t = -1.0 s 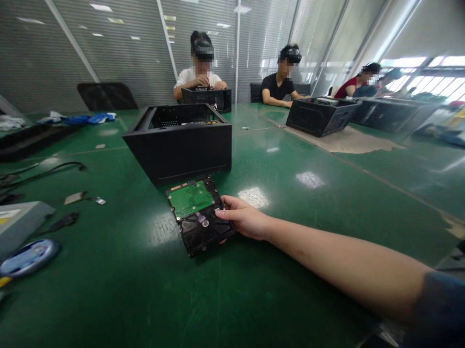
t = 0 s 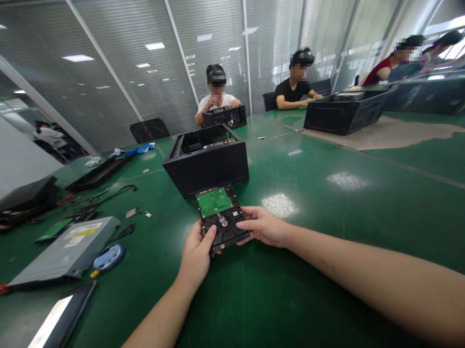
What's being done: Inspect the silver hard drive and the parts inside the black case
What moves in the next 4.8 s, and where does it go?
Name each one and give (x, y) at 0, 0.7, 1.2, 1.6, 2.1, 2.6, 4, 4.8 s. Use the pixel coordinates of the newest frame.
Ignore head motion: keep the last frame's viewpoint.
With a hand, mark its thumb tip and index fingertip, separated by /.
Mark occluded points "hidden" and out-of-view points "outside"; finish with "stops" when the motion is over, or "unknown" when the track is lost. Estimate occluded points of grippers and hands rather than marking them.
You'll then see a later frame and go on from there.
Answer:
silver hard drive with green circuit board: (223, 217) (252, 244) (252, 232) (251, 234) stops
left hand: (217, 226)/(216, 222) (264, 289)/(254, 237) (252, 267)/(242, 225) (258, 273)/(228, 218) (257, 271)/(230, 216) (257, 272)/(230, 217) (259, 278)/(227, 218) (255, 271)/(229, 223)
right hand: (239, 227)/(231, 216) (239, 222)/(217, 233) (257, 203)/(228, 218) (257, 203)/(228, 218) (257, 203)/(231, 218) (257, 203)/(229, 219) (253, 206)/(229, 224) (254, 206)/(228, 223)

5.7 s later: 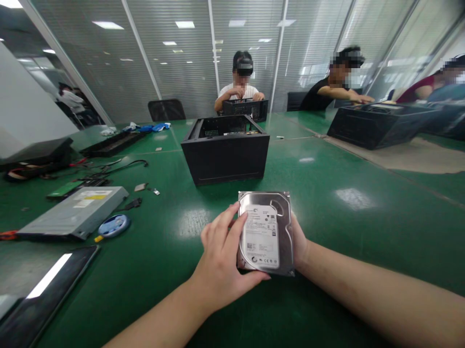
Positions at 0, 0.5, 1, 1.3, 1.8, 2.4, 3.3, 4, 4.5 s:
left hand: (263, 271)/(247, 217) (263, 270)/(248, 214) (262, 269)/(248, 214) (262, 270)/(251, 215) (261, 270)/(249, 215) (260, 267)/(250, 215) (256, 268)/(246, 216) (254, 266)/(242, 212) (258, 279)/(257, 227)
right hand: (272, 203)/(243, 214) (272, 201)/(245, 212) (272, 202)/(242, 211) (271, 203)/(240, 213) (271, 203)/(240, 212) (271, 202)/(240, 213) (273, 201)/(238, 216) (273, 201)/(239, 217) (267, 196)/(252, 210)

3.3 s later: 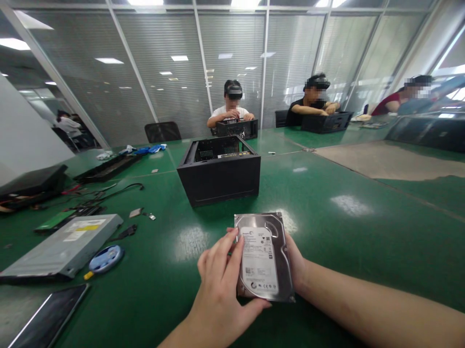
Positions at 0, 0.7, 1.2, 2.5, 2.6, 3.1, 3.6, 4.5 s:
silver hard drive with green circuit board: (263, 255) (262, 255) (265, 260) (243, 243) (239, 242) (242, 247) (243, 249) (243, 253)
left hand: (259, 296)/(244, 241) (256, 294)/(240, 236) (261, 310)/(256, 251) (241, 258)/(240, 248) (237, 254)/(236, 245) (238, 258)/(236, 247) stops
right hand: (270, 222)/(237, 240) (270, 222)/(238, 241) (264, 217)/(251, 233) (257, 225)/(248, 220) (255, 236)/(244, 223) (252, 248)/(242, 229) (254, 253)/(243, 232) (251, 253)/(242, 236)

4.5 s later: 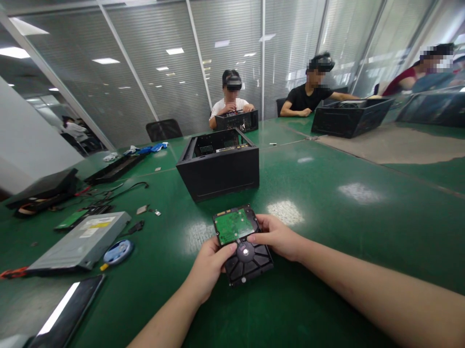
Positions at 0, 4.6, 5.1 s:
right hand: (249, 243)/(241, 227) (249, 233)/(242, 225) (250, 237)/(241, 225)

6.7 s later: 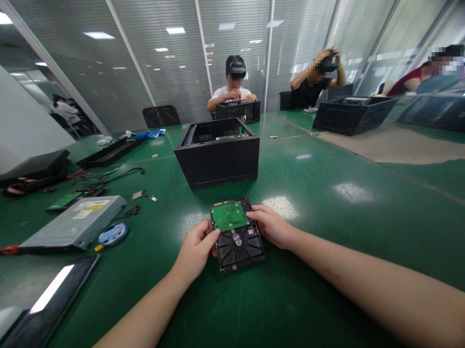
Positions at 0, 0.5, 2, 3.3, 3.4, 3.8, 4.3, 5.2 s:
silver hard drive with green circuit board: (237, 233) (237, 234) (238, 234) (238, 234) (238, 234) (238, 234) (237, 234) (210, 221)
left hand: (222, 230)/(219, 236) (222, 230)/(218, 237) (218, 248)/(222, 233) (218, 247)/(222, 233) (218, 247)/(222, 232) (219, 247)/(222, 233) (221, 244)/(223, 230) (222, 243)/(217, 216)
right hand: (246, 215)/(239, 216) (249, 209)/(238, 216) (257, 225)/(241, 216) (259, 237)/(236, 212) (257, 236)/(236, 212) (252, 236)/(237, 212) (248, 235)/(235, 212) (254, 249)/(230, 210)

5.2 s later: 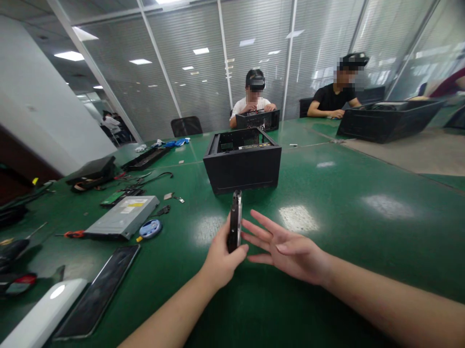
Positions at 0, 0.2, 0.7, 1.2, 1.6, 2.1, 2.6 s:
silver hard drive with green circuit board: (235, 222) (236, 222) (246, 224) (242, 232) (197, 217) (187, 220) (181, 228)
left hand: (246, 243)/(241, 218) (235, 231)/(235, 219) (230, 217)/(236, 214) (252, 242)/(224, 203) (209, 222)/(189, 200) (199, 218)/(181, 207) (198, 217)/(190, 208)
right hand: (280, 251)/(254, 213) (270, 239)/(257, 214) (258, 237)/(258, 238) (258, 268)/(253, 265) (255, 266)/(249, 242) (257, 275)/(263, 269) (243, 174)/(244, 154)

